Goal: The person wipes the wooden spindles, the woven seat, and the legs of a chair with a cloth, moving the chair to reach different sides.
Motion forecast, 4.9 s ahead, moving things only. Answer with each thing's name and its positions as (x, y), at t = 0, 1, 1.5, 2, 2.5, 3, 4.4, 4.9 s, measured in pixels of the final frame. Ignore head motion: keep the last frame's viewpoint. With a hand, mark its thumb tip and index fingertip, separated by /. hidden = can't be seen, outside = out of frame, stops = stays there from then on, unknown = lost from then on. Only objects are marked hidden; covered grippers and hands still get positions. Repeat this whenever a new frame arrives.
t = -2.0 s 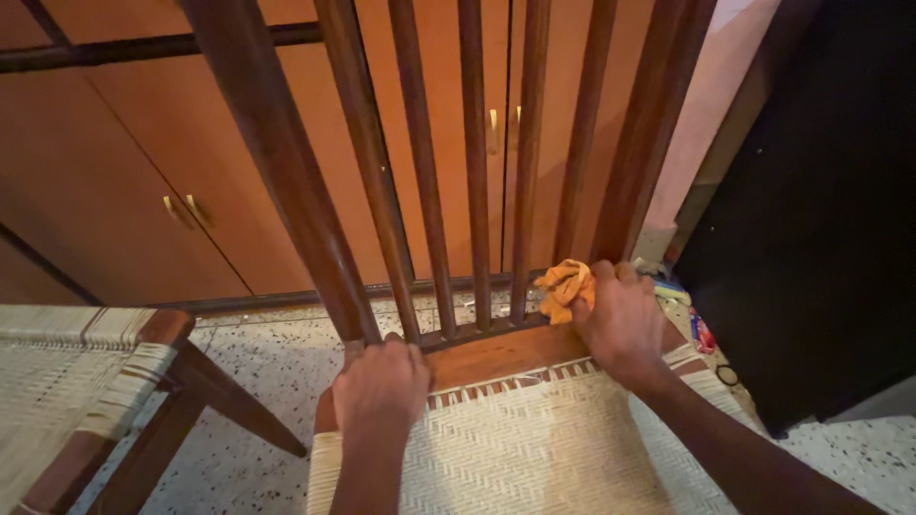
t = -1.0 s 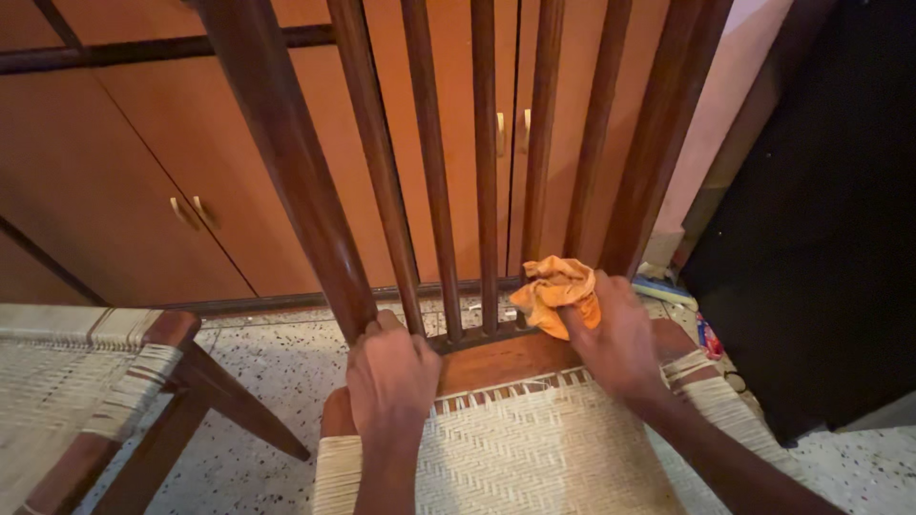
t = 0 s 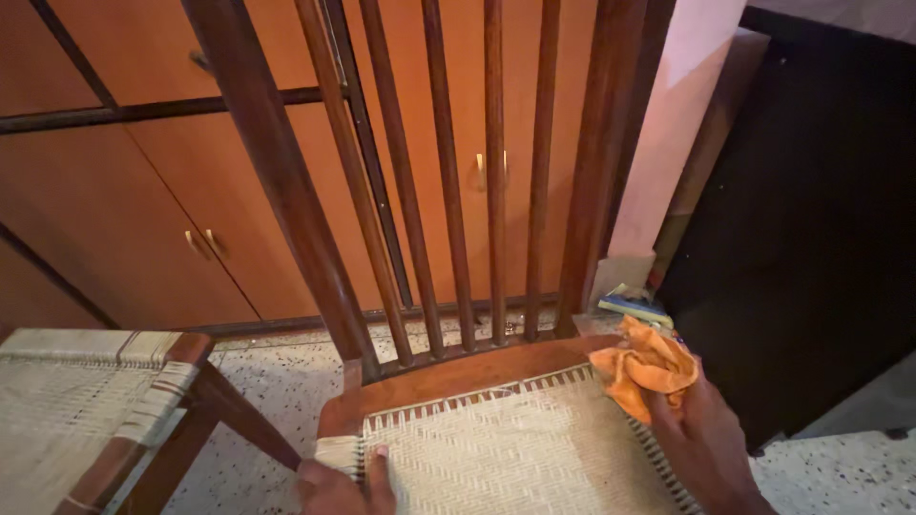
orange cloth: (644, 368) (572, 275) (564, 233) (551, 223) (527, 274) (525, 264) (493, 279) (501, 291)
wooden chair with woven seat: (508, 472) (483, 388) (479, 335) (476, 317) (465, 303) (468, 298) (478, 293) (486, 298)
left hand: (381, 448)/(313, 473) (363, 320)/(331, 337) (377, 271)/(361, 292) (384, 265)/(356, 279) (382, 277)/(337, 252) (383, 270)/(347, 251) (404, 267)/(387, 250) (389, 276)/(404, 256)
right hand: (651, 391)/(672, 365) (579, 288)/(599, 266) (567, 246)/(587, 228) (553, 241)/(560, 208) (535, 290)/(545, 256) (535, 285)/(543, 253) (493, 292)/(515, 263) (498, 305)/(519, 287)

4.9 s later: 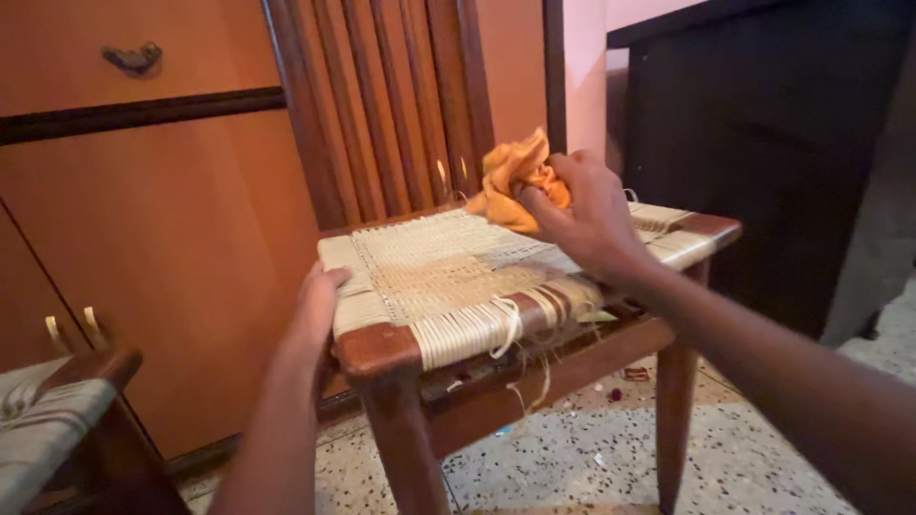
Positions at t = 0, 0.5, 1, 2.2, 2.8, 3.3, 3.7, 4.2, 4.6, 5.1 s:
orange cloth: (518, 182) (440, 427) (489, 398) (442, 415) (481, 393) (428, 496) (414, 418) outside (408, 427) (438, 429)
left hand: (348, 265)/(358, 252) (318, 373)/(371, 347) (331, 386)/(340, 366) (334, 382)/(381, 382) (327, 381)/(361, 373) (339, 382)/(395, 370) (336, 386)/(395, 364) (332, 389)/(381, 373) (331, 391)/(387, 371) (325, 389)/(374, 366)
right hand: (523, 190)/(535, 178) (449, 471)/(468, 400) (484, 426)/(501, 367) (486, 441)/(479, 391) (506, 410)/(496, 380) outside/(420, 488) (429, 454)/(423, 399) outside (411, 455)/(420, 396) (469, 456)/(451, 415)

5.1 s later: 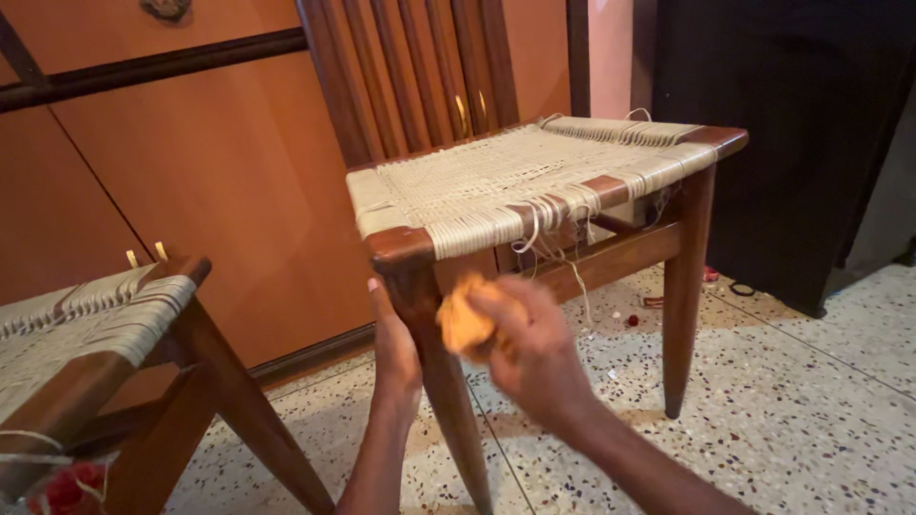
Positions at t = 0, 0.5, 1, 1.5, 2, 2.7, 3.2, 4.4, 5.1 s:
orange cloth: (467, 315) (486, 292) (577, 271) (584, 262) (648, 228) (509, 337) (638, 258) (409, 358) (402, 347)
left hand: (371, 288)/(411, 276) (373, 285)/(410, 269) (375, 284)/(407, 271) (369, 287)/(406, 275) (375, 287)/(409, 272) (369, 290)/(411, 277) (367, 288)/(392, 277) (361, 298)/(408, 298) (350, 303)/(402, 302)
right hand: (494, 338)/(477, 302) (507, 307)/(504, 281) (585, 263)/(592, 268) (585, 256)/(603, 273) (641, 227)/(653, 221) (510, 344)/(503, 320) (615, 259)/(660, 240) (432, 393)/(405, 372) (418, 375)/(411, 331)

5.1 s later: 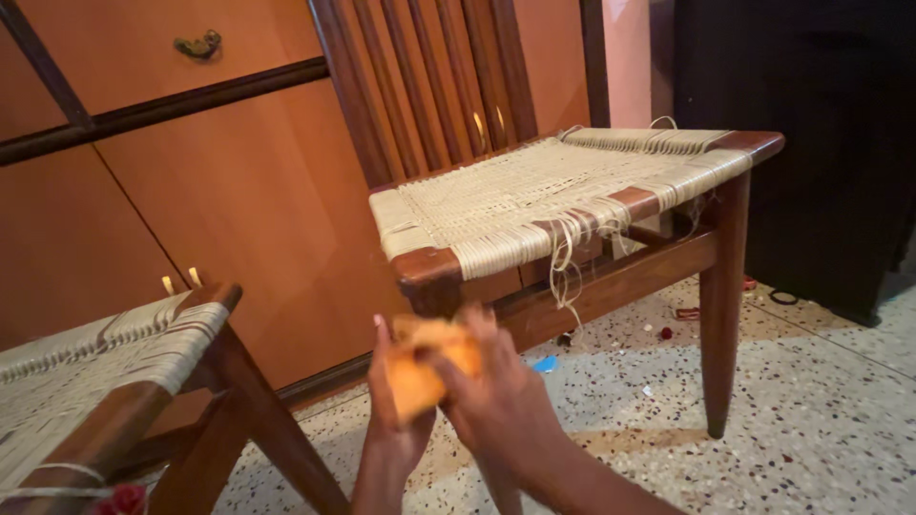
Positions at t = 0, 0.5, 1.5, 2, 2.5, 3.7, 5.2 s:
orange cloth: (426, 365) (445, 333) (447, 364) (444, 376) (488, 460) (806, 278) (717, 333)
left hand: (372, 322)/(424, 319) (374, 323)/(434, 314) (405, 331)/(438, 328) (427, 357)/(443, 339) (454, 361)/(464, 350) (673, 333)/(647, 271) (640, 308)/(593, 290)
right hand: (444, 393)/(435, 349) (458, 376)/(450, 324) (450, 393)/(446, 352) (452, 412)/(449, 360) (498, 487)/(490, 443) (788, 283)/(809, 271) (745, 310)/(734, 342)

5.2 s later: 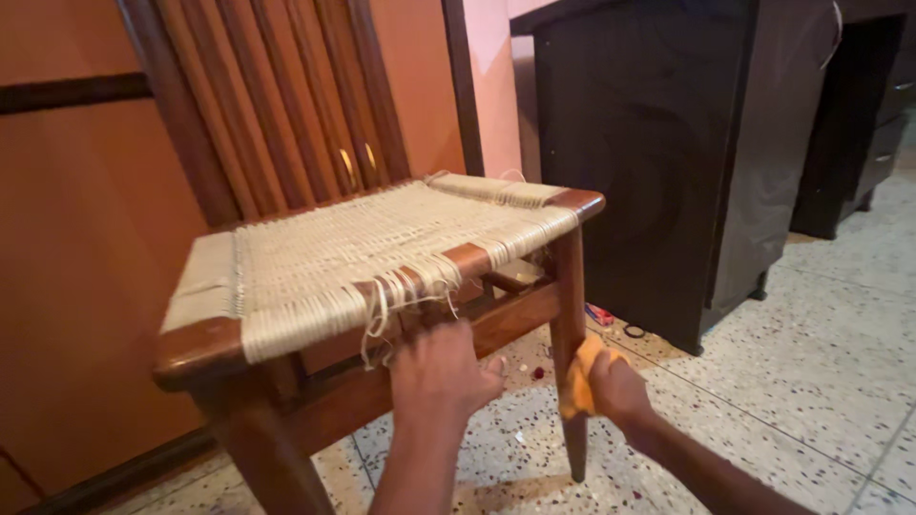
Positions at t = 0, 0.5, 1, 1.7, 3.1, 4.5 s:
orange cloth: (582, 376) (485, 317) (517, 278) (488, 301) (385, 347) (489, 295)
left hand: (500, 367)/(456, 348) (483, 385)/(463, 359) (435, 397)/(380, 383) (415, 433)/(368, 404) (379, 436)/(373, 415) (374, 433)/(366, 407)
right hand: (603, 353)/(597, 383) (482, 318)/(487, 301) (533, 274)/(540, 273) (490, 301)/(529, 332) (399, 352)/(417, 368) (500, 296)/(520, 327)

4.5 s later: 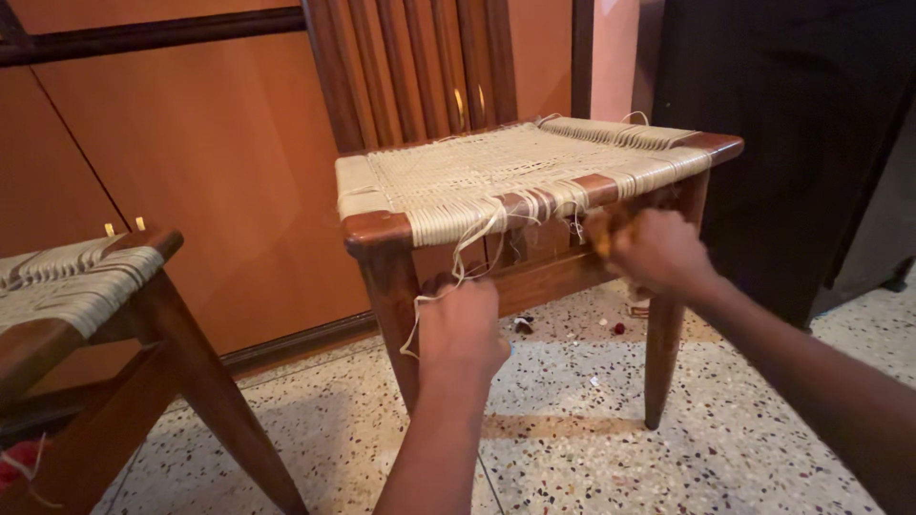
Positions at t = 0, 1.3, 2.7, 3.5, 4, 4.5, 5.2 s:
orange cloth: (603, 233) (515, 273) (612, 233) (633, 229) (504, 349) hidden hidden
left hand: (486, 337)/(481, 315) (492, 342)/(486, 316) (495, 339)/(485, 308) (501, 335)/(484, 316) (506, 246)/(494, 277) (520, 276)/(497, 305) (507, 292)/(508, 295)
right hand: (614, 235)/(629, 268) (535, 262)/(549, 293) (626, 229)/(642, 267) (647, 225)/(658, 250) (470, 283)/(481, 295) (557, 269)/(562, 258) (594, 252)/(583, 229)

